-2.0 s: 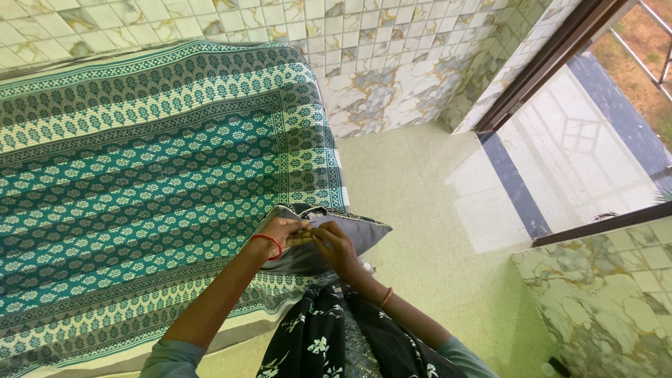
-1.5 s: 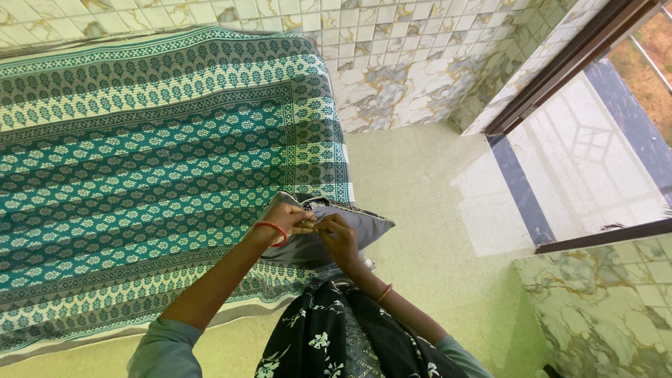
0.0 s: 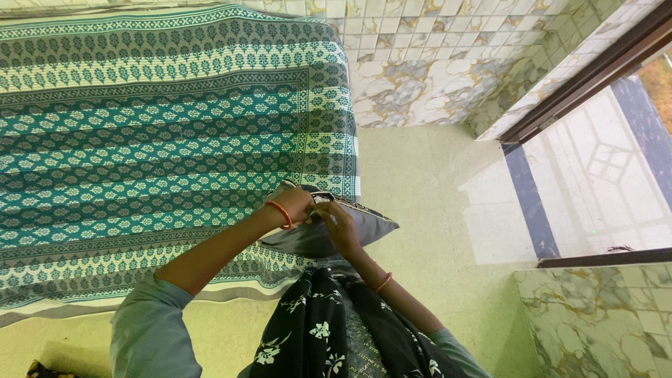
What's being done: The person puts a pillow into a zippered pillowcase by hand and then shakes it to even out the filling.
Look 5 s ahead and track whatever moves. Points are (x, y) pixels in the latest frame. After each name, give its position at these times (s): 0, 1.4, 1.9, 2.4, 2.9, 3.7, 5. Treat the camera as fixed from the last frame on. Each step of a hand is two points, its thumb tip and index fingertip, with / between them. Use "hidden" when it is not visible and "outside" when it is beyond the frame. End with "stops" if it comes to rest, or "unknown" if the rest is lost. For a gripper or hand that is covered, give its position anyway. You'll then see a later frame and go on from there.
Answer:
dark green embroidered pillow with grey zippered back: (326, 223) (324, 219) (324, 217) (325, 216) (326, 222) (315, 237) (308, 228)
left hand: (307, 220)/(304, 214) (305, 212)/(310, 207) (306, 210)/(314, 199) (314, 207)/(320, 197) (308, 214)/(313, 212) (310, 211)/(309, 216) (295, 201)/(292, 203)
right hand: (321, 211)/(317, 206) (321, 203)/(321, 201) (321, 198)/(320, 198) (324, 197)/(322, 196) (316, 210)/(314, 207) (317, 213)/(312, 200) (301, 207)/(305, 220)

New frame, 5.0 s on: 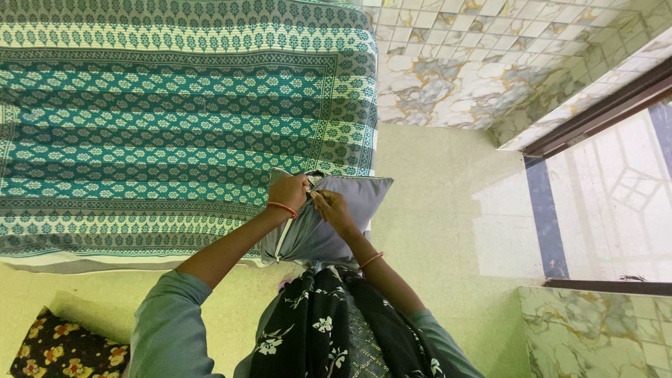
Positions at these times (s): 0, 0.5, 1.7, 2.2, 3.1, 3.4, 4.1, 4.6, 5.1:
dark green embroidered pillow with grey zippered back: (319, 215) (327, 218) (334, 216) (333, 214) (324, 221) (325, 223) (322, 225) (320, 229) (320, 232)
left hand: (309, 187)/(305, 188) (312, 181)/(310, 181) (332, 192)/(331, 192) (335, 199)/(334, 197) (331, 193)/(329, 187) (324, 199)/(324, 195) (311, 205)/(310, 203) (319, 209)/(315, 207) (317, 210)/(316, 209)
right hand: (315, 194)/(317, 207) (328, 196)/(333, 208) (348, 187)/(341, 197) (339, 188)/(335, 193) (318, 207)/(323, 205) (313, 211)/(318, 208) (313, 214)/(315, 209) (319, 223)/(319, 216) (331, 214)/(326, 210)

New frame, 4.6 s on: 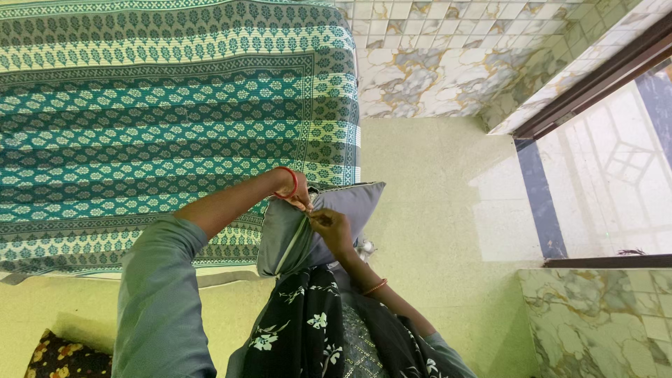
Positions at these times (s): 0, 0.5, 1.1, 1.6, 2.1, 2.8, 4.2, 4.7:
left hand: (310, 207)/(307, 206) (309, 209)/(308, 208) (308, 210)/(307, 209) (309, 205)/(304, 206) (311, 199)/(307, 200) (310, 193)/(308, 191) (309, 182)/(306, 187) (313, 186)/(309, 189)
right hand: (311, 221)/(311, 214) (321, 211)/(316, 207) (321, 210)/(317, 204) (315, 204)/(314, 201) (311, 207)/(313, 200) (313, 195)/(312, 193) stops

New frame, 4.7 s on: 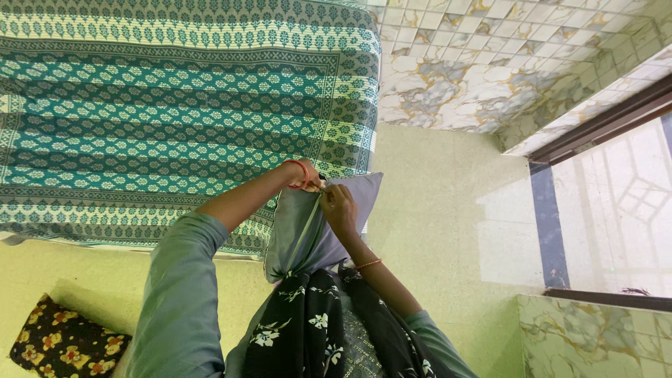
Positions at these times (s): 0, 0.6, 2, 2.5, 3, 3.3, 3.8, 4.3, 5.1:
dark green embroidered pillow with grey zippered back: (318, 225) (316, 221) (321, 211) (329, 208) (360, 184) (378, 172) (362, 164) (325, 151) (313, 152)
left hand: (323, 185)/(319, 187) (313, 191)/(313, 187) (313, 207)/(297, 178) (322, 202)/(303, 182) (368, 218)/(377, 194) (357, 215)/(326, 168) (256, 175)/(274, 166) (226, 184)/(239, 169) (211, 192)/(226, 178)
right hand: (324, 194)/(328, 193) (315, 204)/(317, 197) (339, 184)/(342, 182) (378, 195)/(369, 209) (390, 185)/(367, 186) (391, 180)/(368, 180) (390, 173)/(366, 169) (433, 135)/(402, 120) (415, 130)/(399, 124)

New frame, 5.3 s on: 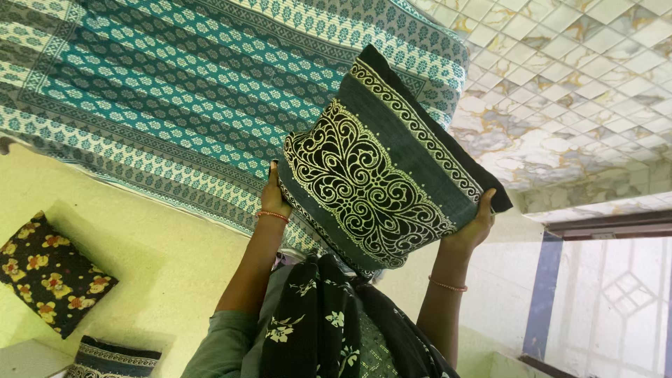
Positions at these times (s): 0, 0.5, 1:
dark green embroidered pillow with grey zippered back: (382, 173) (374, 199) (349, 200)
left hand: (271, 163)/(288, 162) (312, 199)/(331, 201) (304, 206)/(303, 217)
right hand: (495, 192)/(479, 181) (444, 194)/(435, 187) (401, 181)/(396, 180)

